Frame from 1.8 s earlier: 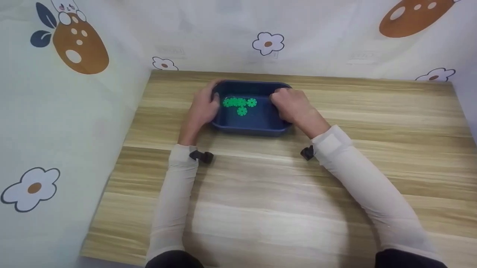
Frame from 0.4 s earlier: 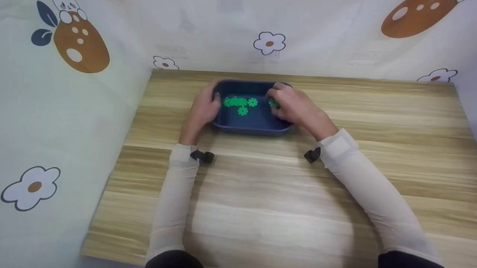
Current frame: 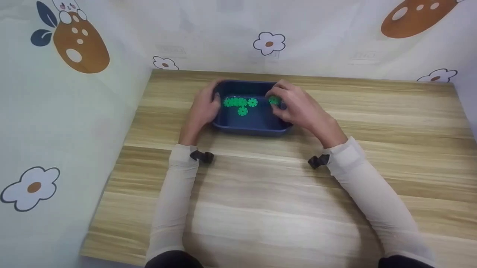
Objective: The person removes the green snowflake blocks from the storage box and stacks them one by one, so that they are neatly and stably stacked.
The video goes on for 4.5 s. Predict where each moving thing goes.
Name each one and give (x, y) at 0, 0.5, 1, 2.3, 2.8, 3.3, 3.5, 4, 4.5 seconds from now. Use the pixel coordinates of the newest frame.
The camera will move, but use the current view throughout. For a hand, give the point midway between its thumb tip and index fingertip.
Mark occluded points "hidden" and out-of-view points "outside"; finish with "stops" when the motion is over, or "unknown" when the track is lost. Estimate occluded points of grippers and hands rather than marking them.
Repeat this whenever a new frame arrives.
green snowflake block: (274, 100) (285, 102) (294, 106) (314, 113) (314, 116) stops
right hand: (268, 105) (279, 107) (288, 110) (309, 117) (309, 121) stops

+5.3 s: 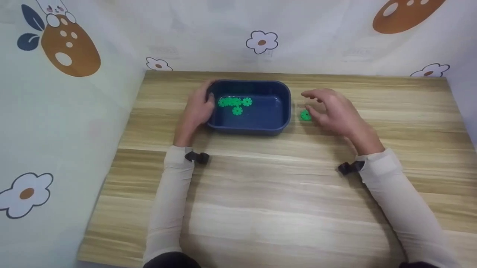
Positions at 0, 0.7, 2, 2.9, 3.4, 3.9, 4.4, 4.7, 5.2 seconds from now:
green snowflake block: (247, 102) (247, 102) (247, 102) (250, 107) (254, 112) (252, 110) (252, 109) (261, 108) (281, 113)
right hand: (301, 104) (275, 98) (239, 106) (243, 110) (247, 114) (244, 111) (245, 113) (254, 112) (275, 116)

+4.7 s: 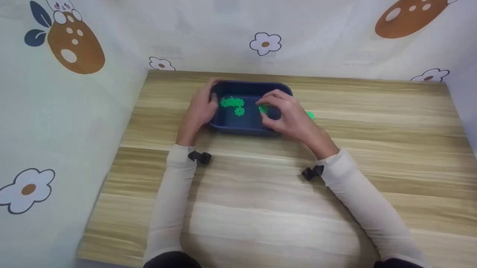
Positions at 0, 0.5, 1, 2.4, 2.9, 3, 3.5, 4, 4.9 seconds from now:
green snowflake block: (263, 109) (283, 114) (297, 112) (309, 115) stops
right hand: (256, 113) (277, 117) (292, 115) (304, 118) (303, 119) (304, 119) (305, 119) (304, 120) (292, 103)

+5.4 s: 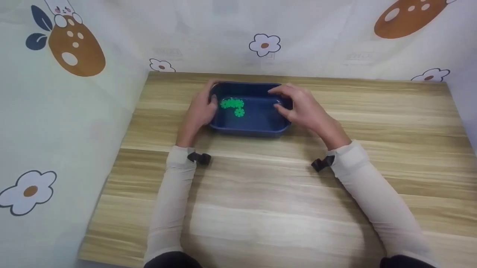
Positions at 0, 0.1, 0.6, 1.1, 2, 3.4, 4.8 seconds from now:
green snowflake block: (239, 112) (239, 112) (239, 112) (239, 112) (242, 117) (252, 106) (307, 106)
right hand: (269, 102) (264, 103) (242, 114) (236, 119) (238, 120) (248, 109) (302, 110)

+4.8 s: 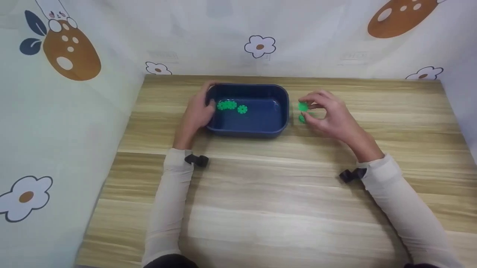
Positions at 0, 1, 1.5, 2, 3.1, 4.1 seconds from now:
green snowflake block: (303, 106) (306, 116) (304, 116) (305, 117) hidden (305, 116)
right hand: (298, 111) (302, 122) (301, 121) (301, 121) (277, 103) (243, 110)

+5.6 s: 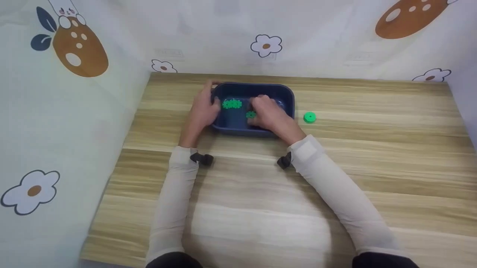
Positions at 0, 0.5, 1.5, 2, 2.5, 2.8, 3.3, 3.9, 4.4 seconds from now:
green snowflake block: (250, 115) (253, 116) (256, 105) (273, 105) (286, 114) (297, 116) (308, 115) stops
right hand: (248, 118) (250, 121) (252, 108) (268, 109) (282, 117) (293, 120) (304, 119) stops

